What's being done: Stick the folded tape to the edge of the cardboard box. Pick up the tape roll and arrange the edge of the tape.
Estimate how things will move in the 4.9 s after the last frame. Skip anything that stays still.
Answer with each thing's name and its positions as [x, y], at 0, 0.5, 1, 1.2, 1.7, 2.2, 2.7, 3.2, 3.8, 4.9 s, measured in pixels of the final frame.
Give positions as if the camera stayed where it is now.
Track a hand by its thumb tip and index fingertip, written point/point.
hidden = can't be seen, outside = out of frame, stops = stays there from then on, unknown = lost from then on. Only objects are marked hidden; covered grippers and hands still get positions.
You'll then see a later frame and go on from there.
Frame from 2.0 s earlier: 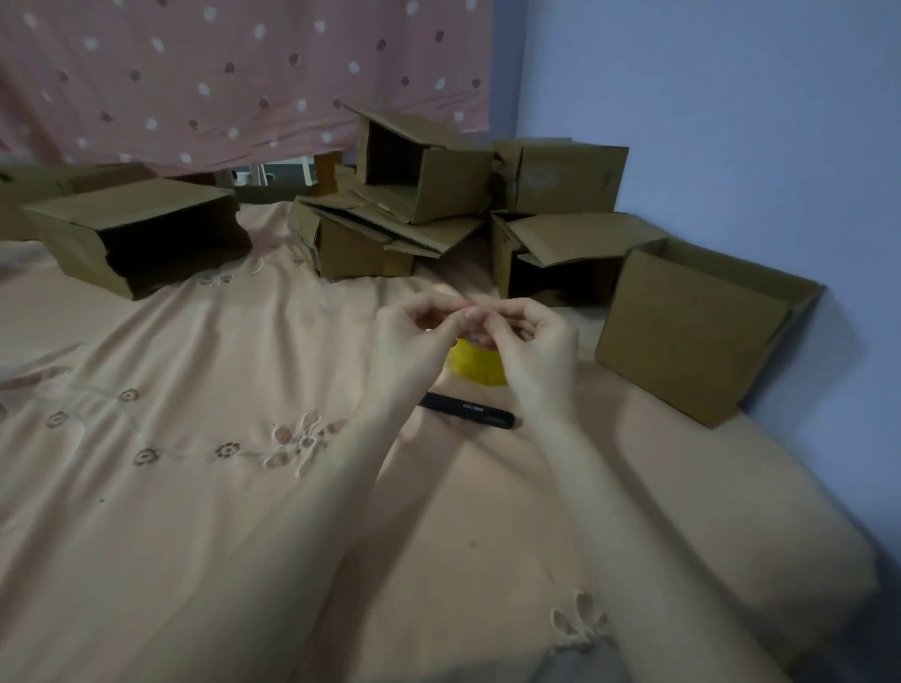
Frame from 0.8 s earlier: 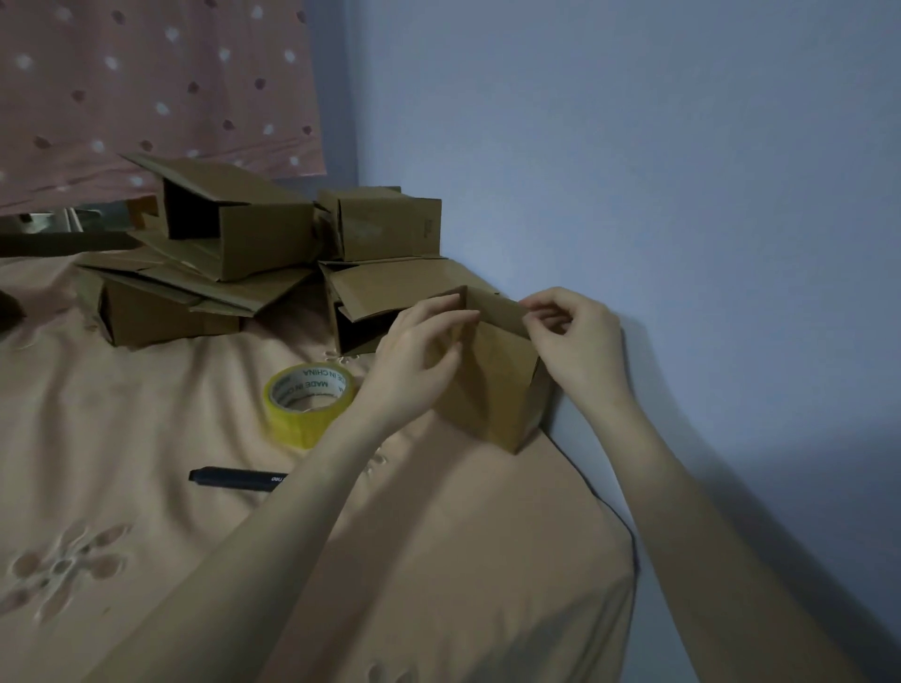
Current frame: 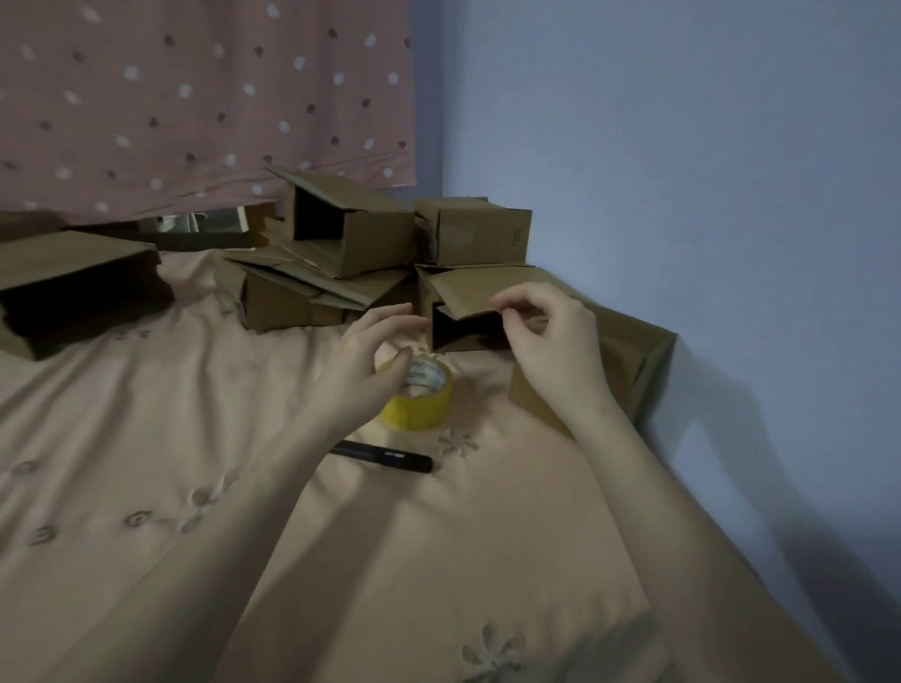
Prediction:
yellow tape roll: [415, 391] [391, 390] [400, 377] [391, 381] [384, 389] [387, 389] [381, 390] [379, 394] [390, 378] [380, 376]
left hand: [409, 344]/[432, 320] [337, 394]/[358, 360] [379, 359]/[377, 342] [373, 359]/[372, 348] [350, 355]/[356, 358] [360, 350]/[366, 348] [375, 356]/[365, 361] [375, 350]/[350, 368] [352, 350]/[358, 333] [370, 361]/[362, 325]
right hand: [512, 312]/[487, 305] [385, 397]/[385, 368] [394, 369]/[393, 365] [381, 374]/[382, 371] [371, 373]/[379, 378] [384, 379]/[387, 380] [375, 389]/[387, 390] [373, 394]/[385, 394] [389, 374]/[396, 377] [385, 377]/[387, 380]

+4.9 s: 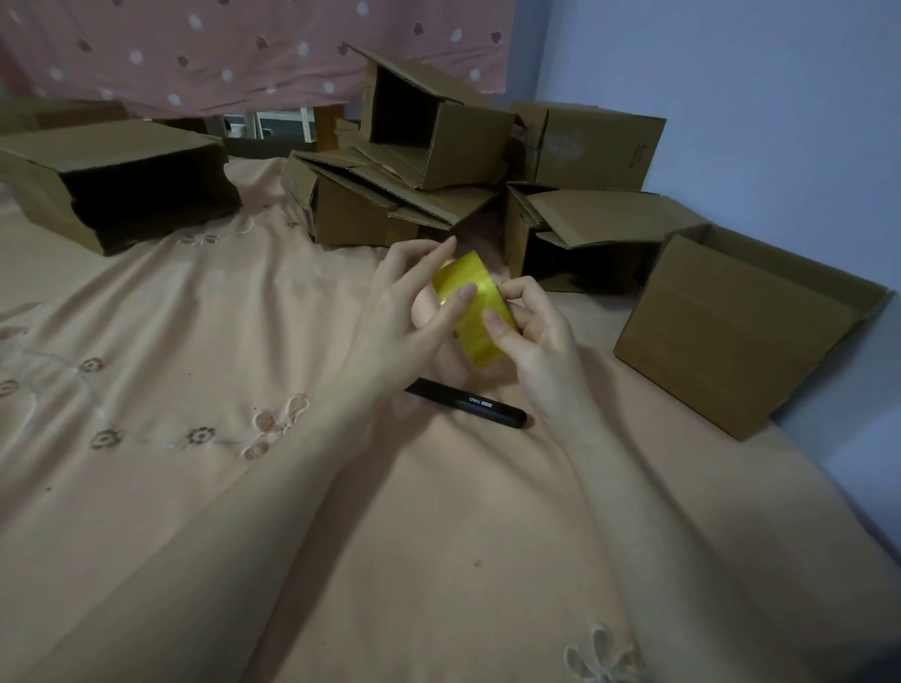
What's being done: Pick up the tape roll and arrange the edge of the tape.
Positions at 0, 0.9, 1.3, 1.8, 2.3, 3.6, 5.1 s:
yellow tape roll: [473, 308] [483, 302] [469, 308] [474, 309] [473, 312] [476, 311] [476, 330]
left hand: [468, 287]/[456, 243] [472, 284]/[463, 242] [470, 286]/[468, 259] [472, 286]/[472, 270] [472, 285]/[474, 277] [471, 283]/[476, 268] [425, 256]/[436, 253]
right hand: [482, 310]/[484, 314] [477, 318]/[492, 315] [464, 327]/[474, 320] [466, 326]/[481, 319] stops

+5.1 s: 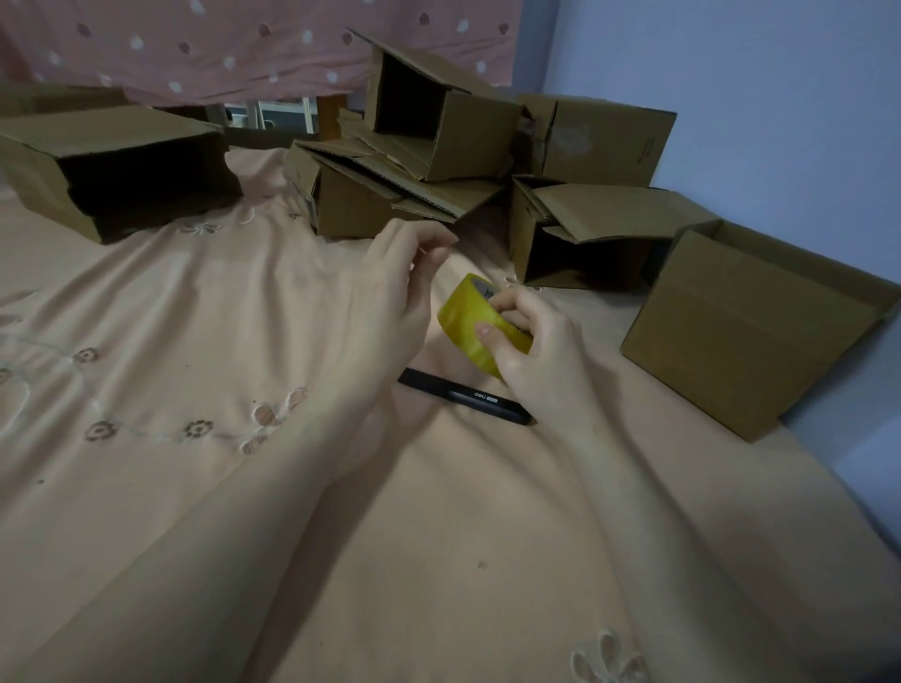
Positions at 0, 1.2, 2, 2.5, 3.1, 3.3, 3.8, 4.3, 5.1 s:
yellow tape roll: [481, 325] [496, 323] [486, 321] [498, 322] [507, 324] [510, 325] [506, 320] [501, 316] [493, 316]
left hand: [430, 248]/[441, 245] [460, 275]/[467, 281] [466, 274]/[471, 273] [478, 269]/[480, 273] [519, 313]/[505, 268] [529, 330]/[513, 276] [511, 316]/[495, 273] [506, 310]/[488, 243] [481, 290]/[479, 288]
right hand: [477, 322]/[483, 314] [491, 308]/[493, 296] [477, 312]/[489, 305] [493, 303]/[508, 270] [529, 285]/[530, 290] [536, 283]/[530, 287] [528, 286]/[526, 295] [532, 278]/[534, 289] [517, 297]/[539, 257]

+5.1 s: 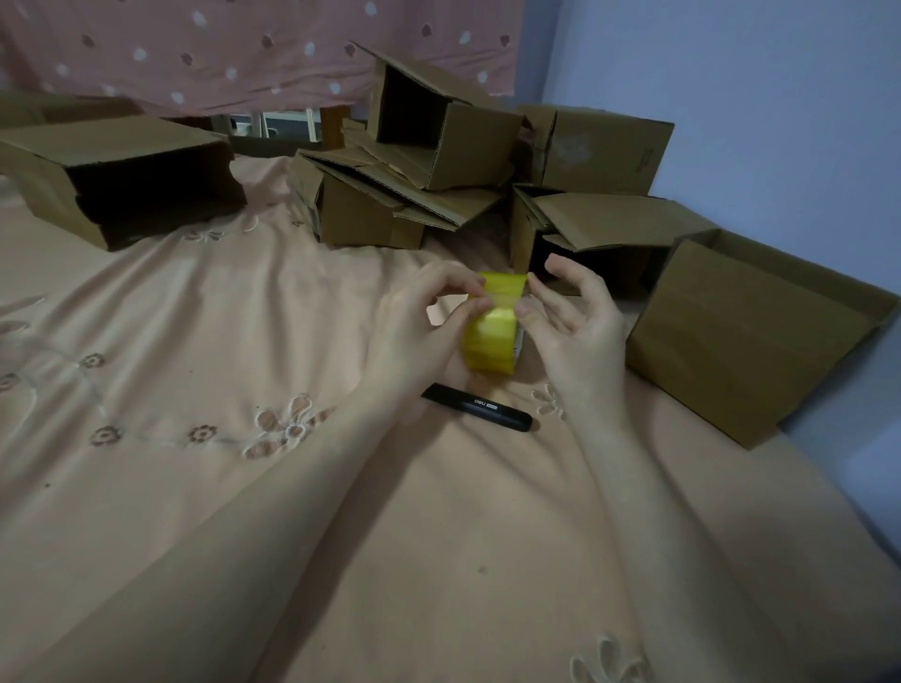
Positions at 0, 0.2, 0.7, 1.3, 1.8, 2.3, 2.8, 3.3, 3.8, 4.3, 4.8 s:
left hand: [483, 298]/[481, 296] [480, 297]/[478, 295] [477, 298]/[474, 294] [480, 303]/[485, 279] [493, 310]/[496, 288] [497, 308]/[499, 290] [492, 295]/[496, 299] [496, 295]/[488, 309] [496, 297]/[485, 312] [494, 301]/[466, 286] [490, 303]/[503, 317]
right hand: [518, 304]/[539, 265] [512, 307]/[518, 297] [503, 313]/[519, 281] [517, 305]/[516, 304] [521, 310]/[525, 312] [533, 301]/[534, 309] [530, 291]/[534, 301] [514, 290]/[524, 317] [514, 298]/[528, 316] [515, 298]/[532, 316] [509, 303]/[555, 299]

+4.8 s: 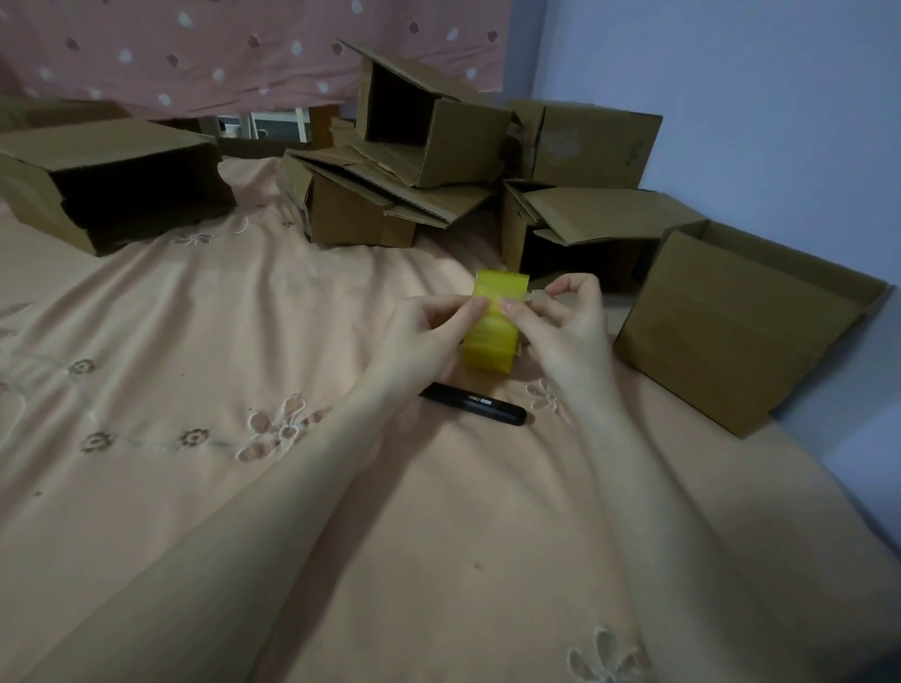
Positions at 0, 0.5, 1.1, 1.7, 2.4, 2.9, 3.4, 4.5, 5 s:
yellow tape roll: [494, 323] [494, 324] [498, 322] [498, 329] [485, 323] [490, 323] [499, 326] [470, 302] [493, 312]
left hand: [482, 299]/[495, 312] [499, 287]/[482, 336] [490, 286]/[491, 333] [493, 281]/[449, 346] [461, 272]/[462, 279] [477, 292]/[484, 282] [498, 297]/[498, 281] [430, 280]/[452, 267] [449, 296]/[466, 278]
right hand: [501, 298]/[546, 294] [506, 299]/[538, 292] [521, 295]/[545, 292] [523, 285]/[537, 298] [495, 318]/[508, 264] [496, 303]/[518, 271] [500, 297]/[528, 274] [463, 324]/[480, 313] [485, 318]/[489, 294]

